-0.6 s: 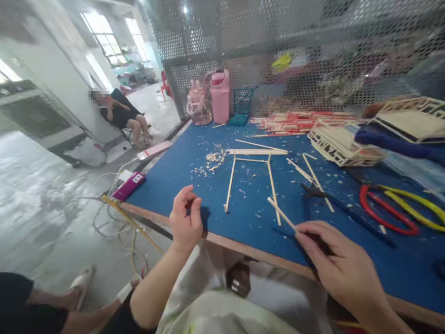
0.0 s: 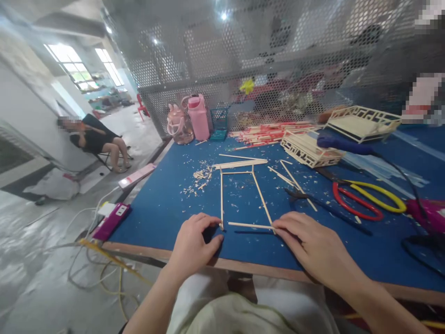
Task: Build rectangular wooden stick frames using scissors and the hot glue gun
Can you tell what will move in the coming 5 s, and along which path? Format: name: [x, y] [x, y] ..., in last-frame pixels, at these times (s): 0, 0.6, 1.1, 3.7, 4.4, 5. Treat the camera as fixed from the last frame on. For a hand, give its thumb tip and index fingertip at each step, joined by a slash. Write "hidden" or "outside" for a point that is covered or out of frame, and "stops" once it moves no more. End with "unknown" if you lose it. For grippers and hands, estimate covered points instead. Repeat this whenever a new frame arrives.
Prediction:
short wooden stick: [252, 226] [244, 231] [247, 229] [246, 225] [246, 225] [251, 229]
blue hot glue gun: [344, 146] [344, 146] [344, 146] [330, 137] [376, 133] [340, 240]
left hand: [217, 237]/[223, 227] [222, 231]/[225, 231] [222, 230]/[225, 229] [202, 225]/[194, 240] [221, 224]/[220, 213] [253, 229]/[259, 235]
right hand: [278, 229]/[271, 232] [269, 228]/[266, 234] [272, 231]/[262, 226] [326, 151]/[324, 138] [361, 149]/[361, 143] [340, 249]/[332, 263]

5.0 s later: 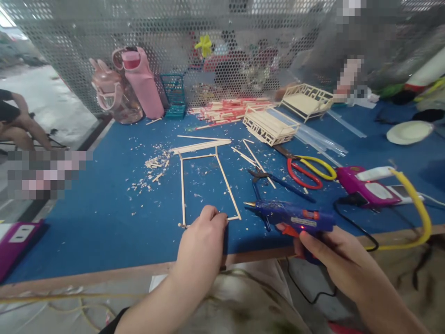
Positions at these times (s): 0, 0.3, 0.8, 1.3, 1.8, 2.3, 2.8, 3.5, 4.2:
short wooden stick: [216, 221] [222, 225] [187, 246] [200, 239] [204, 240] [210, 237] [227, 201] [217, 180] [223, 180]
blue hot glue gun: [296, 220] [296, 219] [273, 235] [283, 235] [290, 235] [312, 235] [379, 217] [328, 219] [351, 231]
left hand: [217, 222]/[224, 226] [221, 229]/[232, 228] [187, 244]/[194, 243] [195, 240]/[203, 237] [197, 239]/[207, 237] [205, 241]/[214, 237] [238, 192]/[232, 190] [209, 169]/[213, 173] [214, 168]/[214, 172]
right hand: [296, 230]/[288, 242] [298, 232]/[290, 242] [278, 254]/[261, 249] [294, 245]/[276, 247] [295, 247]/[286, 258] [313, 250]/[299, 254] [366, 249]/[348, 267] [321, 239]/[309, 260] [333, 247]/[304, 256]

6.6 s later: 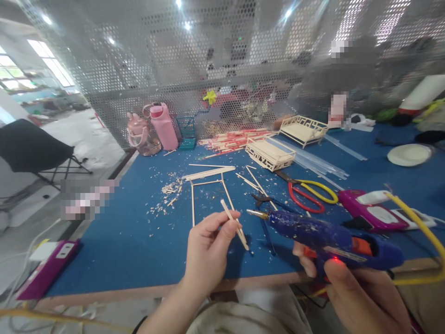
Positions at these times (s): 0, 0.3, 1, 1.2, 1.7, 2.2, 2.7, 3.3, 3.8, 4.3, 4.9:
short wooden stick: [235, 225] [239, 233] [238, 237] [238, 236] [231, 228] [228, 232] [223, 233] [230, 232] [224, 245] stops
blue hot glue gun: [331, 241] [311, 236] [317, 236] [323, 236] [320, 142] [270, 145] [279, 154] stops
left hand: [239, 219]/[241, 217] [243, 228]/[251, 230] [241, 230]/[250, 237] [243, 230]/[252, 230] [234, 219]/[232, 216] [229, 221]/[228, 221] [209, 242]/[206, 229] [197, 243]/[199, 242] [200, 248]/[203, 245] [200, 250]/[204, 248] [200, 251]/[203, 244]
right hand: [319, 256]/[301, 269] [304, 251]/[292, 261] [307, 248]/[303, 268] [310, 253]/[297, 250] [318, 149]/[314, 138] [262, 147]/[266, 136] [230, 236]/[230, 241] [240, 231]/[236, 238] [238, 239]/[235, 251] [235, 241]/[232, 252] [239, 237]/[233, 240]

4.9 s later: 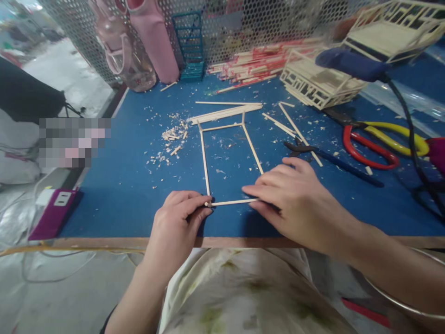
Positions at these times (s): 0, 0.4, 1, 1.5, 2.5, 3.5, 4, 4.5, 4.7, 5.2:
short wooden stick: [238, 201] [248, 196] [247, 196] [249, 195] [240, 199] [240, 199] [238, 198] stops
left hand: [206, 207]/[211, 199] [255, 205]/[262, 200] [240, 198]/[252, 200] [241, 196]/[250, 201] [200, 207]/[201, 198] [224, 210]/[227, 194] [257, 198]/[261, 199] [255, 193]/[261, 201] [255, 193]/[259, 202] unknown
right hand: [259, 194]/[249, 196] [291, 199]/[283, 198] [270, 181]/[255, 186] [271, 180]/[258, 186] [279, 191]/[281, 201] [273, 185]/[261, 190] [271, 184]/[261, 189] [270, 191]/[260, 190] stops

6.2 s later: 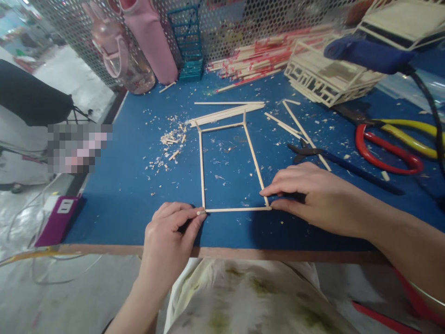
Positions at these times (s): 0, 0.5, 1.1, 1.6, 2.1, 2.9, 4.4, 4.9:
left hand: [199, 212]/[205, 215] [232, 233]/[242, 221] [258, 205]/[265, 209] [256, 208]/[264, 207] [257, 222]/[263, 204] [254, 224]/[266, 202] [249, 219]/[260, 210] [235, 248]/[251, 242]
right hand: [270, 197]/[260, 200] [268, 199]/[256, 199] [270, 200]/[260, 196] [268, 200]/[271, 202] [268, 202]/[271, 204] [270, 202]/[269, 204] [276, 215]/[260, 212] [271, 208]/[261, 207]

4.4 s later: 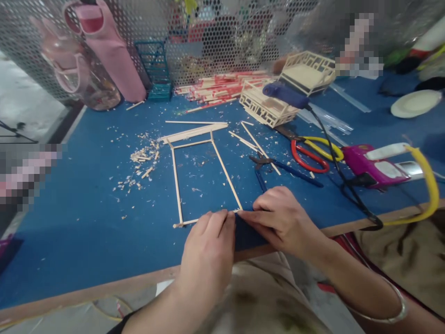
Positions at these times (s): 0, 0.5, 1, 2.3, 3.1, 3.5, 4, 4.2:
left hand: [229, 226]/[237, 216] [220, 254]/[233, 245] [180, 225]/[186, 226] [181, 224]/[188, 227] [182, 219]/[186, 223] [180, 219]/[184, 223] [182, 220]/[184, 213] [175, 229]/[169, 203]
right hand: [250, 218]/[238, 219] [245, 212]/[238, 214] [239, 211]/[239, 220] [241, 209]/[242, 221] [235, 202]/[234, 206] stops

